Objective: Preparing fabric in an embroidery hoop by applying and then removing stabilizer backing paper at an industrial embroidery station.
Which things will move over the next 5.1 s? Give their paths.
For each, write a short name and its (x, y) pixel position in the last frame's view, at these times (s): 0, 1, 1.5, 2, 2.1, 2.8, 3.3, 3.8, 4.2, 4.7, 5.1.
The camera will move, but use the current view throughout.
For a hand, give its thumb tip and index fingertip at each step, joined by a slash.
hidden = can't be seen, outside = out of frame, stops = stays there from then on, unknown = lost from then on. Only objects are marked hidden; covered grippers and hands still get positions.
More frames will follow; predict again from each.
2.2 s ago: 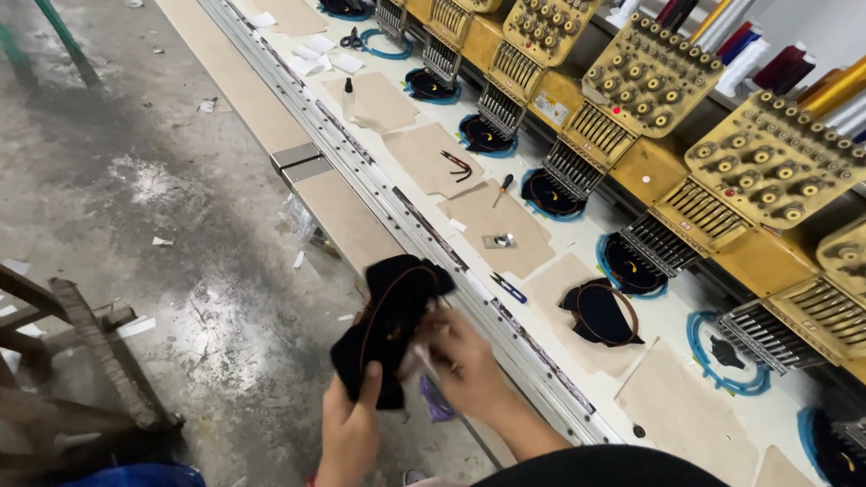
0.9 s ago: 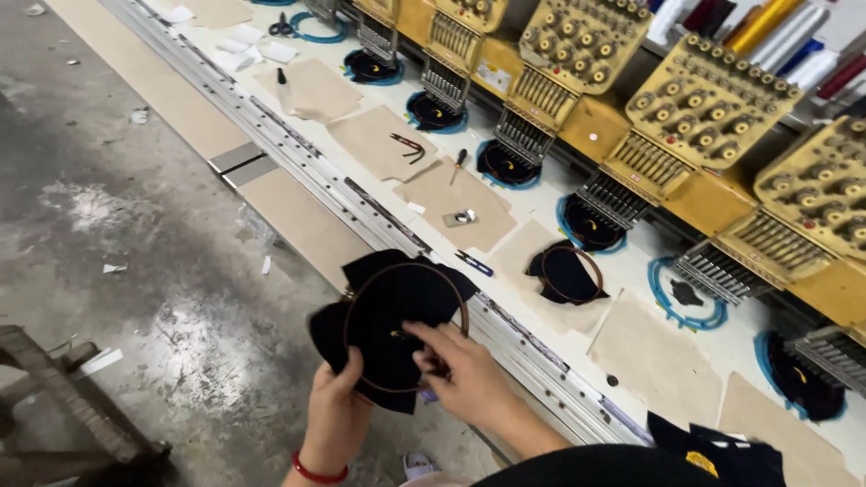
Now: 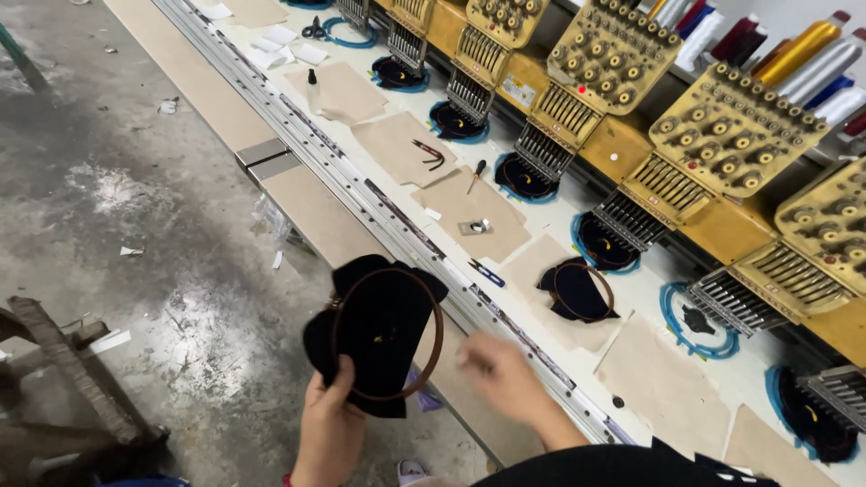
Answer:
brown embroidery hoop with black fabric: (383, 334) (403, 344) (410, 340) (397, 338) (403, 343) (415, 346) stops
small dark thread snips: hidden (447, 372) (440, 353) (475, 347) (461, 351) hidden hidden hidden hidden hidden (427, 352)
left hand: (347, 357)/(353, 329) (356, 368)/(355, 330) (365, 357)/(366, 323) (349, 344)/(347, 325) (356, 340)/(357, 322) (373, 345)/(376, 322) (378, 346)/(374, 323) (380, 352)/(378, 330) (379, 351)/(378, 326) (369, 349)/(369, 323) (368, 348)/(367, 323)
right hand: (462, 355)/(464, 366) (454, 363)/(421, 354) (438, 339)/(428, 331) (454, 364)/(459, 326) (444, 363)/(438, 323) (432, 362)/(418, 346) (462, 349)/(447, 332) (442, 356)/(426, 339) (434, 360)/(415, 342) (439, 363)/(420, 346) (430, 360)/(422, 338)

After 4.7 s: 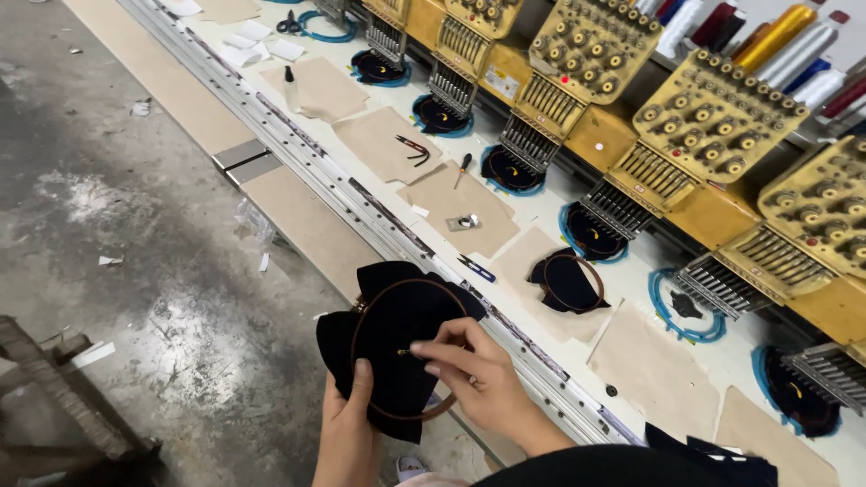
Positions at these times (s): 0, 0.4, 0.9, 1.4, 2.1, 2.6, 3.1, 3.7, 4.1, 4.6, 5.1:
brown embroidery hoop with black fabric: (405, 350) (406, 350) (400, 347) (408, 330) (418, 361) (420, 368) (417, 367) (421, 391) (423, 418) (421, 431) (422, 431)
small dark thread snips: hidden (420, 356) (463, 357) (493, 338) (448, 367) (460, 371) (453, 368) (444, 378) (448, 387) (447, 406) hidden
left hand: (359, 355)/(359, 328) (358, 356)/(357, 328) (357, 361)/(351, 331) (333, 364)/(336, 331) (394, 387)/(391, 354) (395, 387)/(396, 359) (392, 386)/(389, 355) (395, 379)/(408, 355) (400, 393)/(420, 366) (402, 408)/(423, 387) (401, 410)/(420, 381)
right hand: (432, 366)/(412, 350) (422, 364)/(413, 342) (438, 352)/(427, 334) (459, 336)/(468, 331) (437, 376)/(430, 352) (435, 377)/(425, 364) (438, 372)/(424, 362) (439, 383)/(427, 374) (436, 405)/(421, 409) (438, 429)/(421, 427) (445, 419)/(433, 402)

